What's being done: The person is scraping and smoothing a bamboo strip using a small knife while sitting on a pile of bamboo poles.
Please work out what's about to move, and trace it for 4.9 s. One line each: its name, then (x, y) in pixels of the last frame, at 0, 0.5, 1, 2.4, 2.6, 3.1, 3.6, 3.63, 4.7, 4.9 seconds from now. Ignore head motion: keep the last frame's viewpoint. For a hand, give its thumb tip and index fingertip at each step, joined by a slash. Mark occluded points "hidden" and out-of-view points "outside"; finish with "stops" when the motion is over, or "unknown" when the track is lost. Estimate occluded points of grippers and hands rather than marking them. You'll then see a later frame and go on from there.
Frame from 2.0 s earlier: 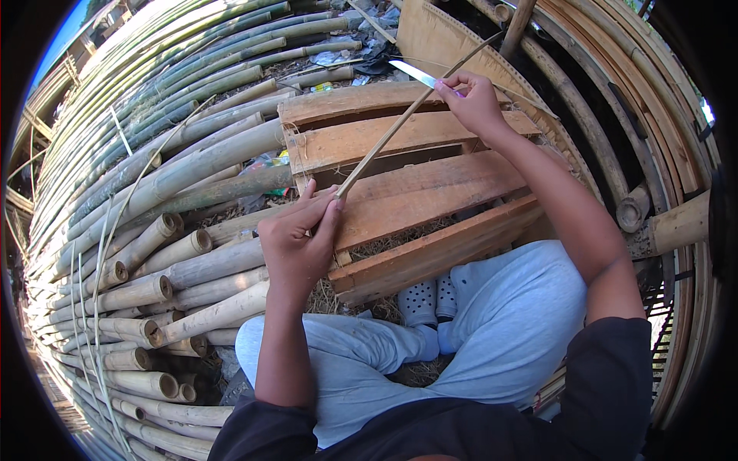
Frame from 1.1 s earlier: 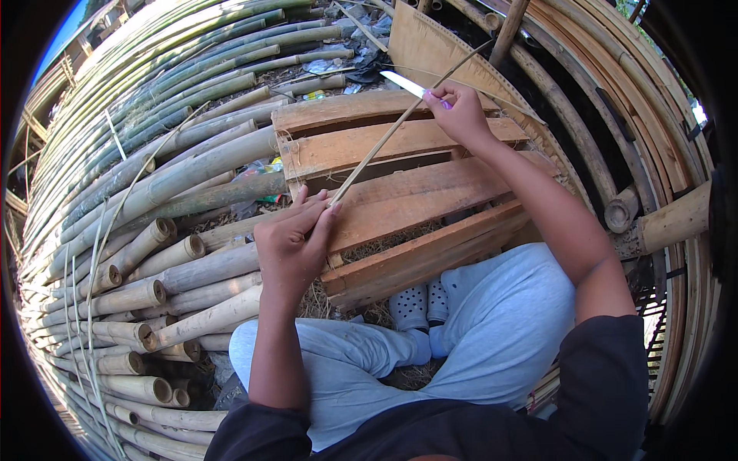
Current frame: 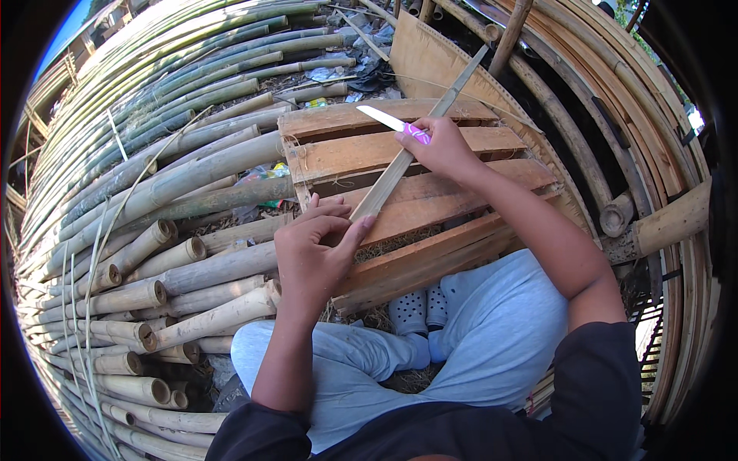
flat bamboo strip: (413, 146) (413, 140) (412, 140) (406, 129) (409, 127) (407, 127) (405, 127) stops
small knife with pink handle: (401, 127) (407, 112) (401, 115) (396, 120) (414, 109) (410, 111) (412, 113) (415, 111) (394, 124) (402, 117)
left hand: (360, 216)/(350, 216) (361, 212)/(353, 215) (362, 217)/(361, 204) (343, 206)/(348, 203) (344, 205)/(346, 196) stops
right hand: (400, 133)/(411, 134) (395, 132)/(412, 133) (397, 130)/(410, 132) (411, 116)/(417, 130) (412, 115)/(421, 132) (412, 113)/(418, 135) (411, 116)/(414, 131) (415, 115)/(418, 132) (406, 120)/(415, 141) (408, 121)/(417, 147)

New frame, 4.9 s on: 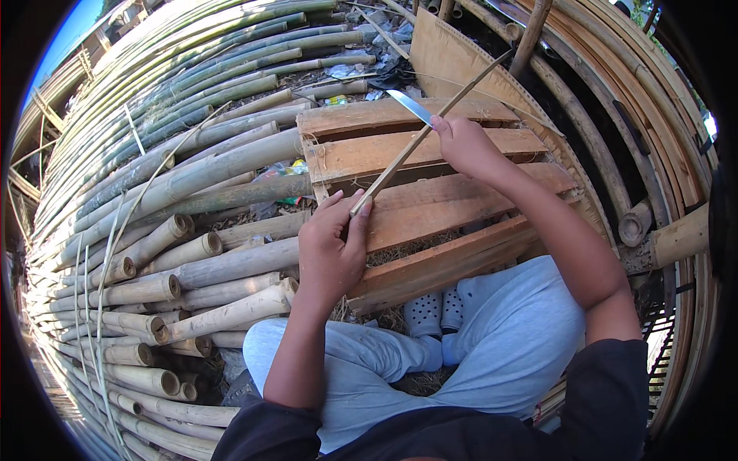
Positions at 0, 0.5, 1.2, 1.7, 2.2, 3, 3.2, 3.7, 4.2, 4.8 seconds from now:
flat bamboo strip: (426, 130) (430, 127) (441, 120) (438, 117) (432, 128) (448, 112) (440, 116) (437, 118) (435, 120) (443, 114)
small knife with pink handle: (427, 118) (434, 117) (412, 134) (426, 118) (410, 143) (410, 130) (378, 152) (371, 158) (363, 171) (386, 151)
left hand: (370, 207)/(369, 197) (370, 206)/(371, 196) (365, 202)/(368, 198) (367, 200)/(368, 199) (367, 206)/(367, 202) (353, 203)/(360, 203) (344, 203)/(352, 204) (343, 204)/(352, 205) (345, 205)/(350, 205) (347, 208)/(347, 208)
right hand: (433, 122)/(441, 149) (429, 133)/(438, 147) (420, 133)/(429, 149) (427, 126)/(433, 144) (421, 142)/(427, 158) (411, 137)/(413, 151) (392, 150)/(393, 172) (383, 160)/(387, 177) (378, 176)/(380, 187) (389, 152)/(392, 170)

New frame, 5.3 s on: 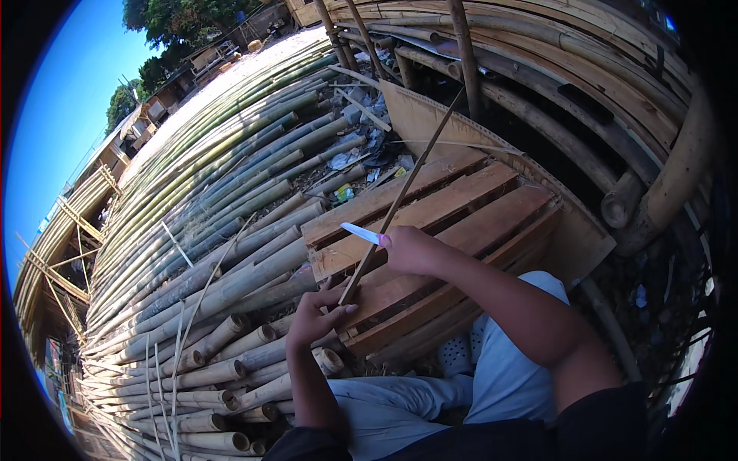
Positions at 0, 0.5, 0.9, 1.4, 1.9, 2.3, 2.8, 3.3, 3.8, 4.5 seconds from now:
flat bamboo strip: (402, 192) (389, 213) (385, 214) (382, 216) (386, 215) (380, 216) (376, 212) (376, 216) (385, 215) (377, 216)
small knife with pink handle: (377, 239) (378, 234) (365, 255) (359, 265) (364, 264) (376, 233) (373, 232) (375, 231) (375, 230) (404, 179)
left hand: (353, 309)/(355, 292) (359, 305)/(362, 291) (358, 297)/(361, 290) (356, 298)/(360, 289) (360, 301)/(364, 291) (354, 294)/(351, 277) (349, 292)/(343, 276) (346, 290)/(348, 281) (301, 302)/(292, 284) (351, 289)/(355, 281)
right hand: (386, 247)/(392, 250) (380, 236)/(394, 247) (370, 247)/(386, 261) (362, 256)/(379, 274) (368, 256)/(386, 266) (380, 242)/(381, 226) (377, 240)/(377, 230) (379, 239)/(379, 230) (380, 238)/(381, 231) (407, 177)/(416, 187)

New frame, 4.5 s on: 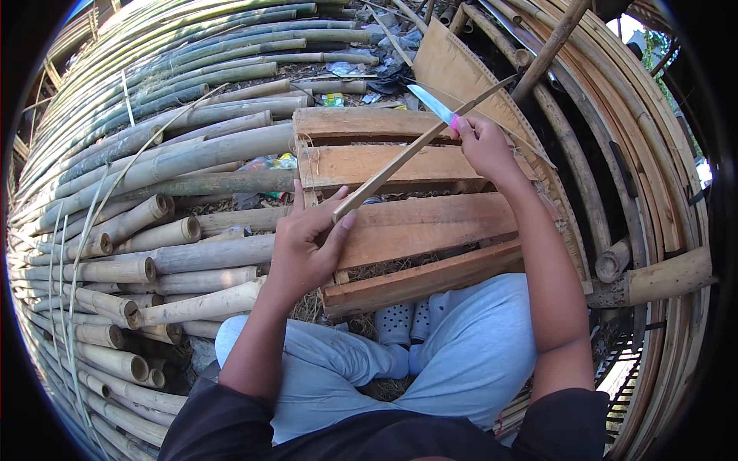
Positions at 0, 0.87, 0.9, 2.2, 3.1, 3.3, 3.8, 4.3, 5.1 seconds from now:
flat bamboo strip: (423, 141) (414, 133) (413, 132) (400, 137) (392, 137) (393, 132) (391, 135) stops
small knife with pink handle: (449, 118) (436, 115) (435, 113) (419, 117) (416, 121) (417, 116) (409, 117) stops
left hand: (345, 216)/(353, 207) (312, 222)/(321, 203) (312, 222)/(321, 202) (313, 208)/(320, 192) (297, 214)/(291, 216) (297, 203)/(303, 195) (301, 206)/(308, 194) stops
right hand: (455, 118)/(454, 133) (441, 115)/(446, 140) (438, 114)/(445, 139) (430, 113)/(434, 141) (426, 114)/(430, 139) (424, 114)/(429, 140) (424, 112)/(426, 140) (420, 115)/(423, 145) (406, 122)/(410, 154)

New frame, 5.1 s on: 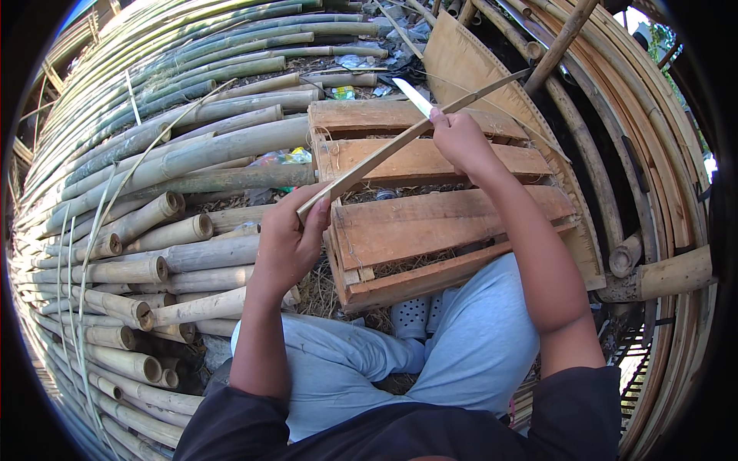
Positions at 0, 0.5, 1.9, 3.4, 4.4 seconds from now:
small knife with pink handle: (429, 111) (407, 123) (432, 124) (436, 127) (453, 111)
left hand: (327, 201)/(331, 186) (325, 199)/(332, 185) (331, 219)/(324, 224) (328, 212)/(328, 219) (334, 214)/(334, 219)
right hand: (428, 115)/(431, 149) (416, 117)/(421, 149) (437, 120)/(441, 149) (445, 123)/(449, 150) (449, 109)/(449, 141)

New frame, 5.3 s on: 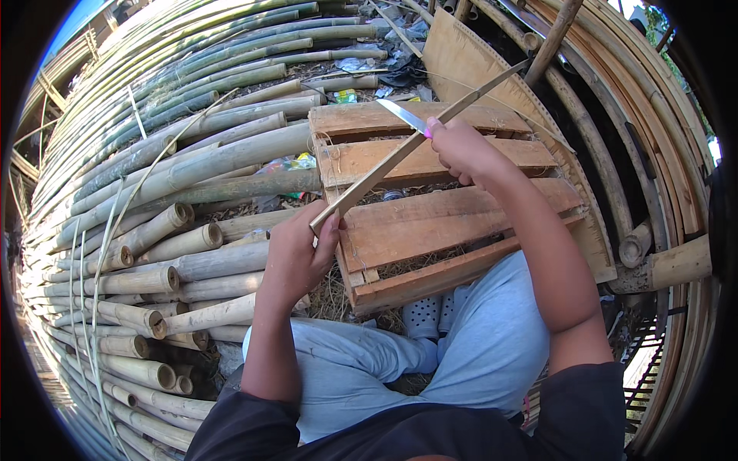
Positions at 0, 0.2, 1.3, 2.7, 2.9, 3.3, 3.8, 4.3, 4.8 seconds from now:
small knife with pink handle: (422, 127) (458, 110) (439, 119) (424, 124) (391, 150) (422, 122) (401, 137) (446, 115) (439, 115)
right hand: (433, 116)/(440, 143) (465, 105)/(465, 134) (437, 116)/(444, 144) (421, 126)/(430, 158) (405, 140)/(415, 172) (425, 124)/(433, 149) (409, 132)/(420, 156) (448, 114)/(454, 137) (440, 117)/(445, 139)

